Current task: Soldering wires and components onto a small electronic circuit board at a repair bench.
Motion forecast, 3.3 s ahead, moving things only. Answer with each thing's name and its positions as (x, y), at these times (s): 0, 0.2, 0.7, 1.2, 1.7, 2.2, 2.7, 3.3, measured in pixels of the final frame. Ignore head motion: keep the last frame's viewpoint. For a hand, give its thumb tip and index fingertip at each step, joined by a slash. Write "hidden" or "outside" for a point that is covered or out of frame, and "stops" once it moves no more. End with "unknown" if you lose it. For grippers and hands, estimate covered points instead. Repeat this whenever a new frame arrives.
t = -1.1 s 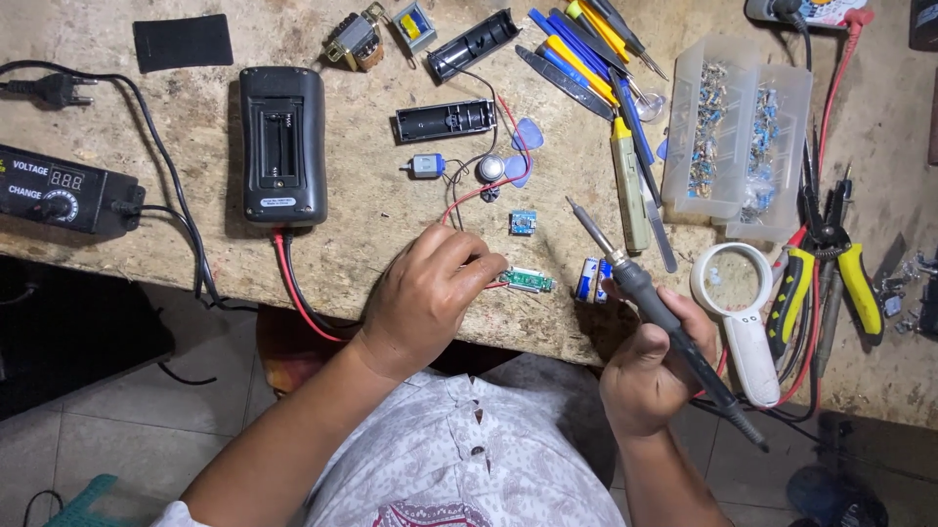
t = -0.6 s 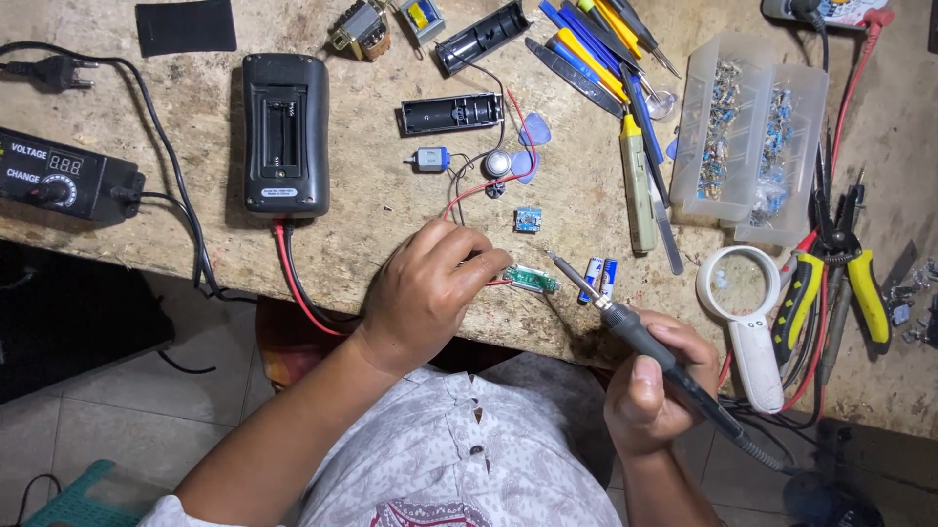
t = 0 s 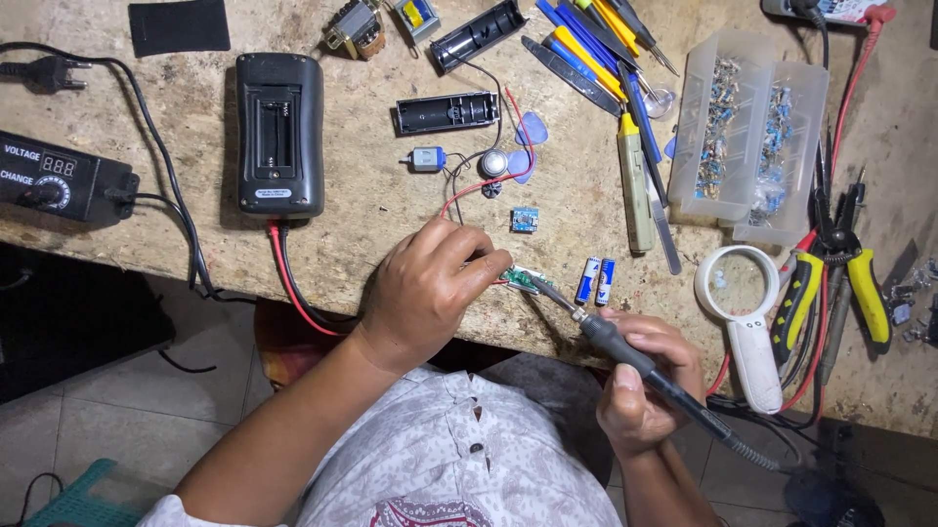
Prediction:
dark grey soldering iron: (633, 360) (629, 358) (625, 355) (623, 354) (623, 352) (628, 353) (636, 355) (679, 364)
right hand: (625, 365)/(635, 341) (619, 364)/(630, 338) (613, 362)/(622, 338) (613, 361)/(621, 337) (613, 359)/(621, 337) (619, 362)/(630, 336) (626, 361)/(635, 336) (666, 370)/(679, 340)

